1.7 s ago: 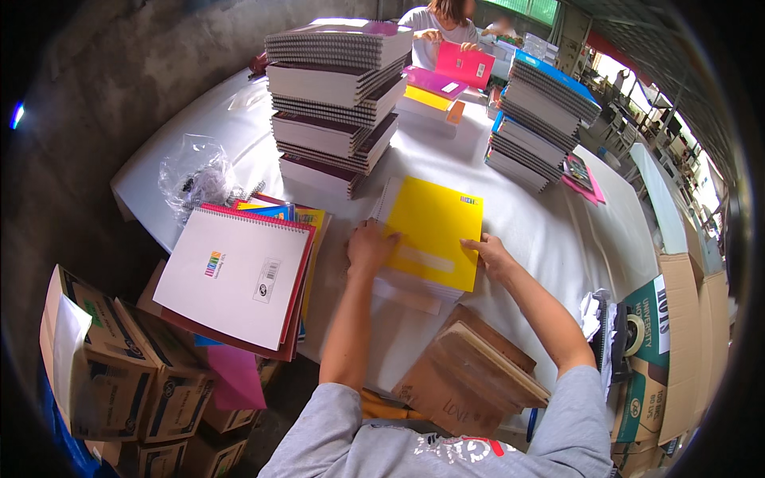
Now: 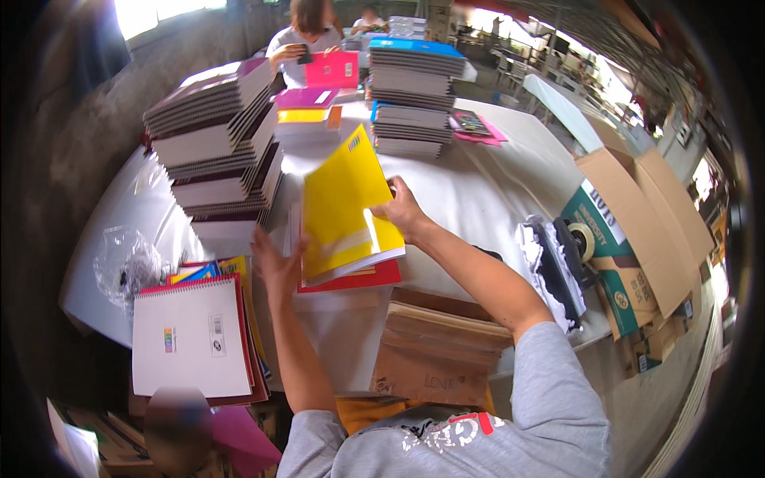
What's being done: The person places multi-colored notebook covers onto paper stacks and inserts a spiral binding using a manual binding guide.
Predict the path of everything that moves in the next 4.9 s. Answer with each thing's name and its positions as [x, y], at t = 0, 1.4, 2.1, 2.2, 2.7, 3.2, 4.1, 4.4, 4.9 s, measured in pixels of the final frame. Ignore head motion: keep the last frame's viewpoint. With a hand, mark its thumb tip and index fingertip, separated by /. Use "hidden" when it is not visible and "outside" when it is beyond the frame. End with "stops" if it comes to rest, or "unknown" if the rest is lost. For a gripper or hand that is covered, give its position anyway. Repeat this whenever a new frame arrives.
yellow notebook: [347, 209] [498, 234] [445, 340] [440, 339] [455, 218] [432, 289] [449, 301] [449, 305] [449, 308]
left hand: [298, 241]/[256, 230] [414, 304]/[364, 276] [394, 359]/[368, 331] [390, 360]/[367, 333] [371, 286]/[356, 273] [359, 323]/[347, 303] [530, 307]/[507, 293] [530, 313]/[515, 302] [533, 318]/[517, 306]
right hand: [367, 209]/[374, 186] [537, 316]/[545, 277] [487, 374]/[490, 362] [485, 377]/[487, 367] [534, 287]/[540, 269] [512, 321]/[516, 302] [544, 238]/[543, 233] [575, 235]/[569, 200] [546, 306]/[547, 291]

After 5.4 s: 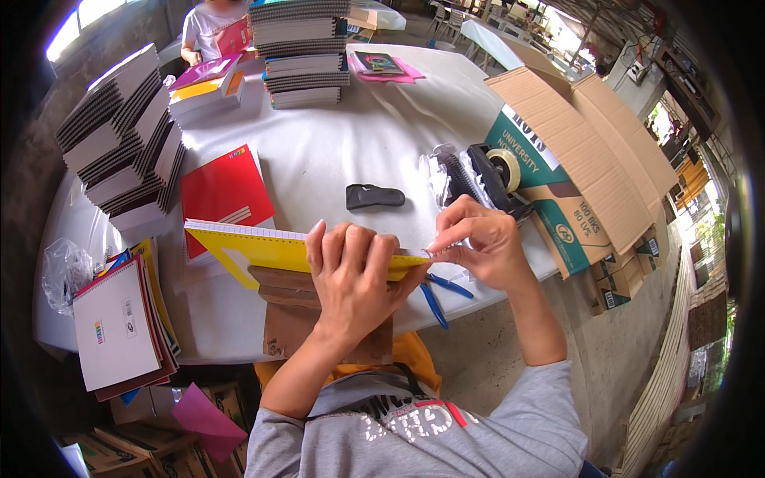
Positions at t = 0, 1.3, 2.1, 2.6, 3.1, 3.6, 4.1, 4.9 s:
yellow notebook: [301, 255] [280, 248] [277, 257] [301, 259] [304, 257] [294, 257] [310, 249] [270, 218]
black rubber pad: [374, 196] [463, 249] [408, 206] [408, 196] [386, 194] [290, 187] [281, 163] hidden
black spiral coil: [448, 252] [459, 270] [466, 257] [434, 240] [434, 224] [382, 214] [343, 216] [308, 161]
left hand: [419, 263]/[390, 249] [404, 265]/[361, 254] [407, 270]/[349, 199] [355, 249]/[289, 229] [318, 239]/[251, 218] [294, 239]/[227, 214] [286, 237]/[205, 206] [149, 183]/[154, 184]
right hand: [435, 257]/[431, 242] [439, 235]/[426, 220] [411, 218]/[399, 221] [401, 211]/[392, 215] [356, 181]/[341, 173] [313, 189]/[294, 180] [272, 195]/[246, 187] [419, 256]/[423, 219]

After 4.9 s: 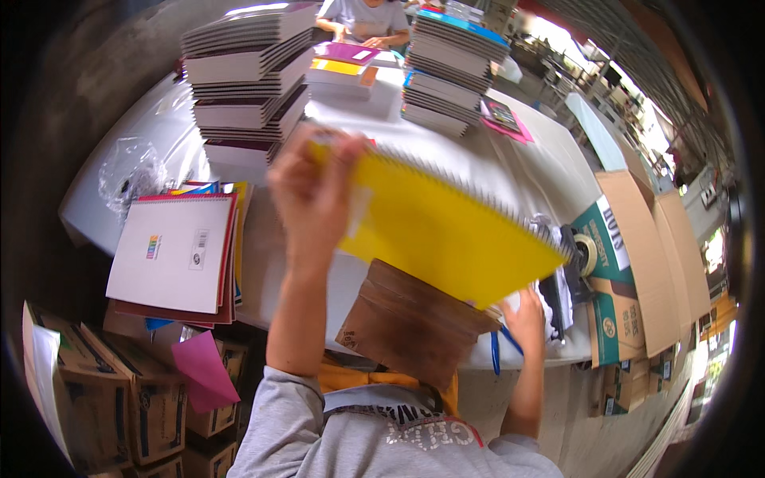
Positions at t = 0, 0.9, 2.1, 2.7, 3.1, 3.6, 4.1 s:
yellow notebook: [436, 227] [448, 290] [402, 126] [159, 243] [168, 240] stops
red notebook: [337, 177] [337, 177] [337, 177] [337, 177] [337, 177] [359, 180] [365, 175]
blue-handled pliers: [502, 343] [481, 392] hidden hidden [503, 346] stops
black spiral coil: [460, 188] [491, 325] [269, 96] [170, 192] stops
left hand: [354, 137]/[352, 141] [443, 361]/[476, 345] [239, 211]/[265, 184] [310, 280]/[323, 263] [316, 194]/[289, 186] [343, 225]/[318, 196] [343, 227]/[312, 195]
right hand: [499, 305]/[514, 274] [465, 399]/[478, 380] [452, 343]/[510, 227] [202, 314]/[192, 279] [378, 175]/[390, 182] [396, 193]/[398, 198] [402, 183]/[406, 173]

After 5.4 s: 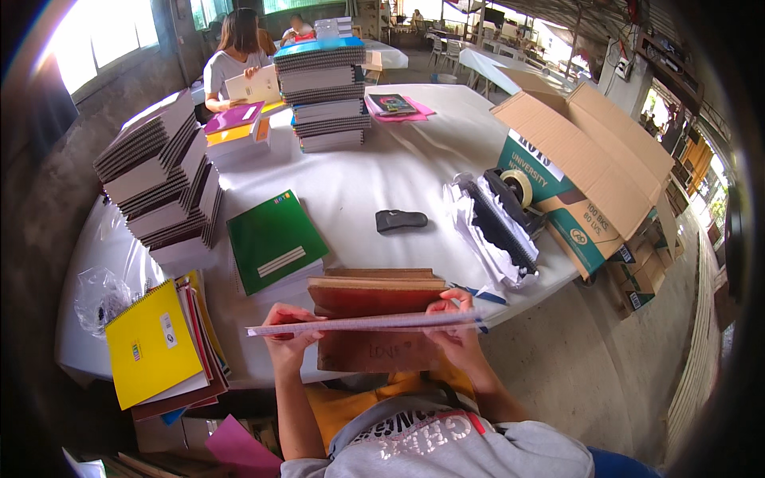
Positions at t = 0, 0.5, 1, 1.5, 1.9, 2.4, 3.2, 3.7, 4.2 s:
red notebook: [365, 323] [371, 351] [342, 214] [367, 266] [358, 272] [348, 275] [349, 276] [357, 279] [351, 288]
black spiral coil: hidden hidden hidden hidden hidden hidden [486, 251] [499, 259] [511, 277]
left hand: [323, 330]/[304, 321] [310, 327]/[308, 323] [305, 268]/[284, 239] [305, 307]/[297, 288] [305, 304]/[270, 285] [461, 262]/[434, 244] [464, 268]/[435, 258] [444, 270]/[407, 258] [438, 290]/[404, 279]
right hand: [429, 327]/[441, 301] [435, 333]/[447, 319] [433, 236]/[445, 207] [452, 275]/[445, 235] [471, 216]/[472, 206] [497, 172]/[486, 150] [478, 256]/[468, 246] [479, 259]/[473, 244] [451, 236]/[433, 232]

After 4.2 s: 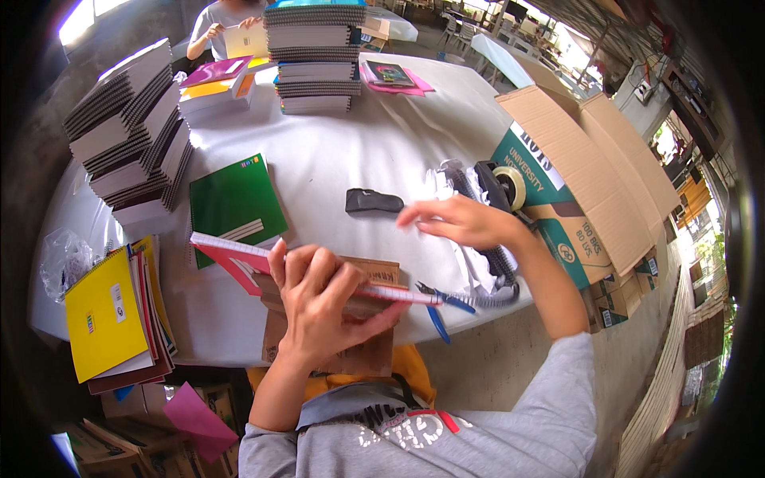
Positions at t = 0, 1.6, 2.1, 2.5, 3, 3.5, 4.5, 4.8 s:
red notebook: [305, 275] [299, 270] [302, 261] [294, 265] [299, 262] [304, 260] [328, 261] [342, 259]
black rubber pad: [374, 201] [454, 266] [480, 281] [436, 264] [418, 253] [410, 245] [441, 233] [435, 261]
black spiral coil: [484, 301] [489, 293] [505, 308] [480, 279] [465, 269] [470, 273] [464, 272] [435, 270]
left hand: [396, 299]/[356, 283] [415, 284]/[378, 278] [413, 283]/[374, 277] [421, 281]/[378, 279] [423, 281]/[373, 269] [407, 276]/[368, 223] [355, 257]/[298, 241] [366, 263]/[318, 242]
right hand: [424, 233]/[404, 225] [456, 264]/[435, 263] [468, 272]/[443, 269] [435, 262]/[415, 255] [445, 255]/[413, 255] [430, 247]/[407, 243] [429, 241]/[418, 231] [417, 234]/[417, 232]

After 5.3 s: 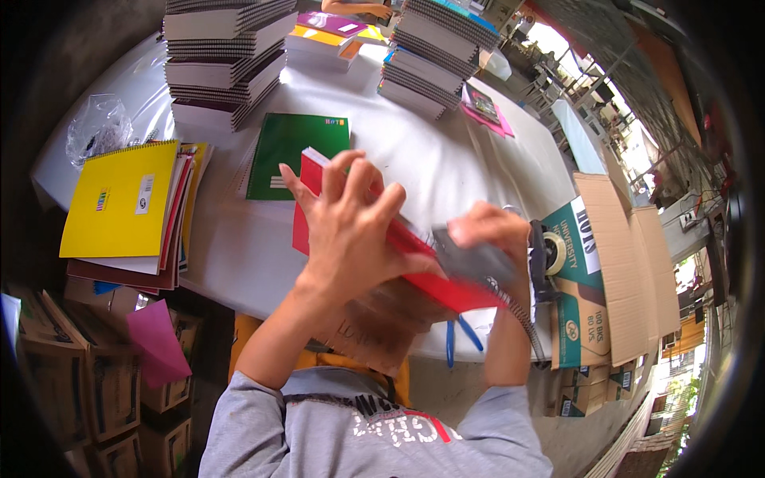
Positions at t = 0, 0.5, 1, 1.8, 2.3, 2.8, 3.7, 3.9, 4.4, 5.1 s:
red notebook: [394, 245] [409, 252] [418, 255] [385, 258] [393, 252] [436, 166] [376, 243] [378, 244] [374, 243] [284, 92]
black rubber pad: [475, 259] [419, 197] [453, 163] [340, 192] [433, 144] [446, 172] [469, 224] [469, 224] [469, 224] hidden
blue-handled pliers: [459, 335] [459, 335] [459, 335] [459, 335] [459, 335] [455, 328] [450, 372] [441, 374] [403, 381] hidden
black spiral coil: [504, 299] [477, 263] [457, 252] [423, 269] [418, 246] [477, 101] [434, 289] [436, 290] [435, 287] [166, 83]
left hand: [435, 259]/[392, 211] [413, 247]/[370, 201] [399, 235]/[355, 191] [361, 232]/[297, 166] [324, 172]/[320, 177] [268, 33]/[278, 59] [381, 325]/[399, 311] [370, 327]/[406, 310] [359, 332]/[398, 314] [187, 173]/[214, 148]
right hand: [466, 247]/[458, 239] [443, 200]/[432, 189] [435, 182]/[429, 172] [355, 199]/[333, 189] [438, 170]/[428, 151] [430, 331]/[450, 300] [409, 378]/[432, 349] [400, 376]/[422, 345] [407, 378]/[384, 358] [272, 300]/[373, 143]

